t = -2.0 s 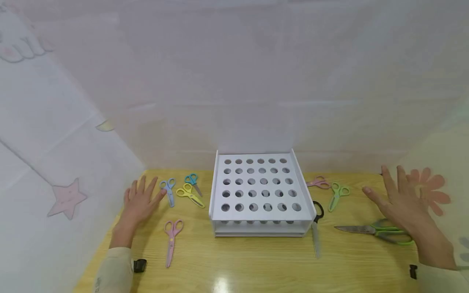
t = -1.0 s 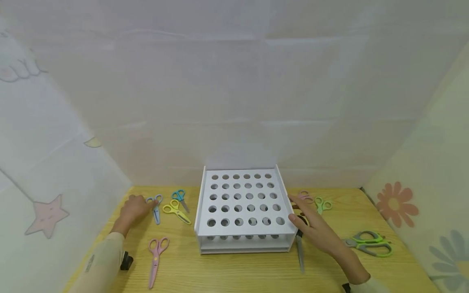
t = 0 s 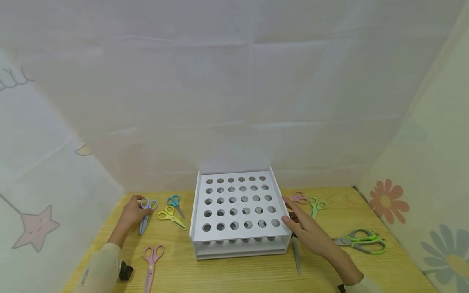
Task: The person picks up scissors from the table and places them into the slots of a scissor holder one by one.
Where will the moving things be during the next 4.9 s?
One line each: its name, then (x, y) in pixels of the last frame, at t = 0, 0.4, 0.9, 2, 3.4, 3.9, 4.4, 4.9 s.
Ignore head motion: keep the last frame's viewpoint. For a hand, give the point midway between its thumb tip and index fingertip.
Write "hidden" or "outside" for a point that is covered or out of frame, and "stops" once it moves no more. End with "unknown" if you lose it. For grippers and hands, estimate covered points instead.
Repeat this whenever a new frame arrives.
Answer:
light blue plastic scissors: (147, 214) (143, 211) (154, 204) (185, 203) (205, 218) (207, 222) stops
left hand: (150, 205) (148, 201) (160, 193) (193, 195) (213, 217) (215, 222) (213, 221) (188, 200)

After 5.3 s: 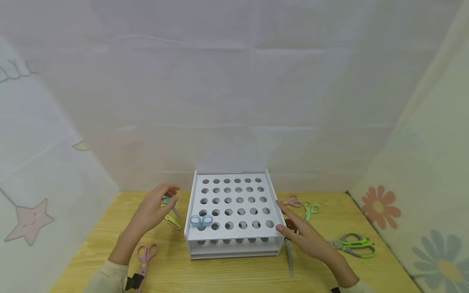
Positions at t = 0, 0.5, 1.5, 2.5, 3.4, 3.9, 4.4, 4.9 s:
yellow plastic scissors: (169, 218) (169, 218) (175, 216) (171, 217) (154, 209) (158, 196) (193, 197) (200, 206)
left hand: (182, 194) (169, 204) (172, 218) (165, 213) (162, 199) (164, 184) (197, 185) (204, 202)

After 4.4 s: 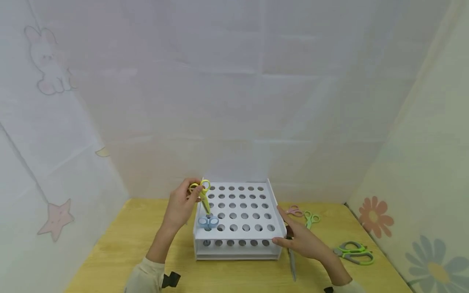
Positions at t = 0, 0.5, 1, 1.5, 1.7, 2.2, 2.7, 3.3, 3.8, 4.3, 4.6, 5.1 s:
yellow plastic scissors: (203, 195) (208, 207) (211, 212) stops
left hand: (206, 186) (211, 203) (215, 211) (217, 208) (217, 206) (202, 190) (194, 191) (186, 207) (185, 207) (185, 205) (186, 203) (189, 199)

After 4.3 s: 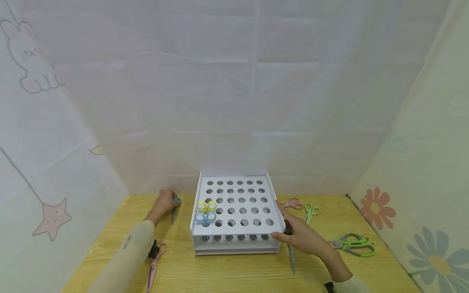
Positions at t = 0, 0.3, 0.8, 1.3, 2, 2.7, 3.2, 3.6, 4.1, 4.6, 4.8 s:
teal-handled scissors: (175, 206) (175, 205) (175, 204) (171, 192) (181, 192) (189, 186) (204, 186) (207, 190) (207, 192) stops
left hand: (181, 202) (182, 200) (184, 195) (177, 183) (183, 181) (188, 176) (206, 177) (210, 184) (212, 190) (215, 193) (217, 194)

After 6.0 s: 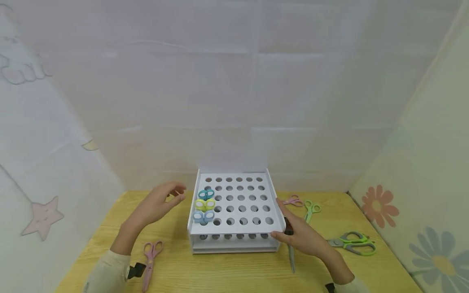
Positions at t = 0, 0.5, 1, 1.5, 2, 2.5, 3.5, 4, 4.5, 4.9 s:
long pink craft scissors: (149, 263) (149, 263) (149, 265) (149, 263) (153, 258) (153, 251) (169, 211) (192, 203) (219, 204) (220, 203)
left hand: (190, 194) (171, 224) (160, 254) (158, 248) (161, 247) (165, 237) (180, 198) (202, 192) (225, 196) (224, 199)

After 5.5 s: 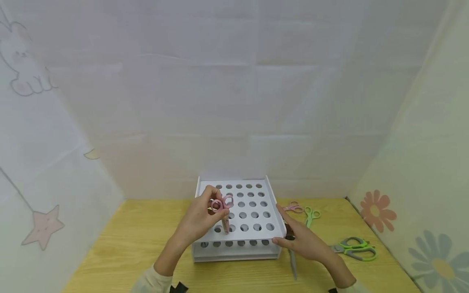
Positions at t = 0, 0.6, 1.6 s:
left hand: (228, 208) (224, 201) (232, 217)

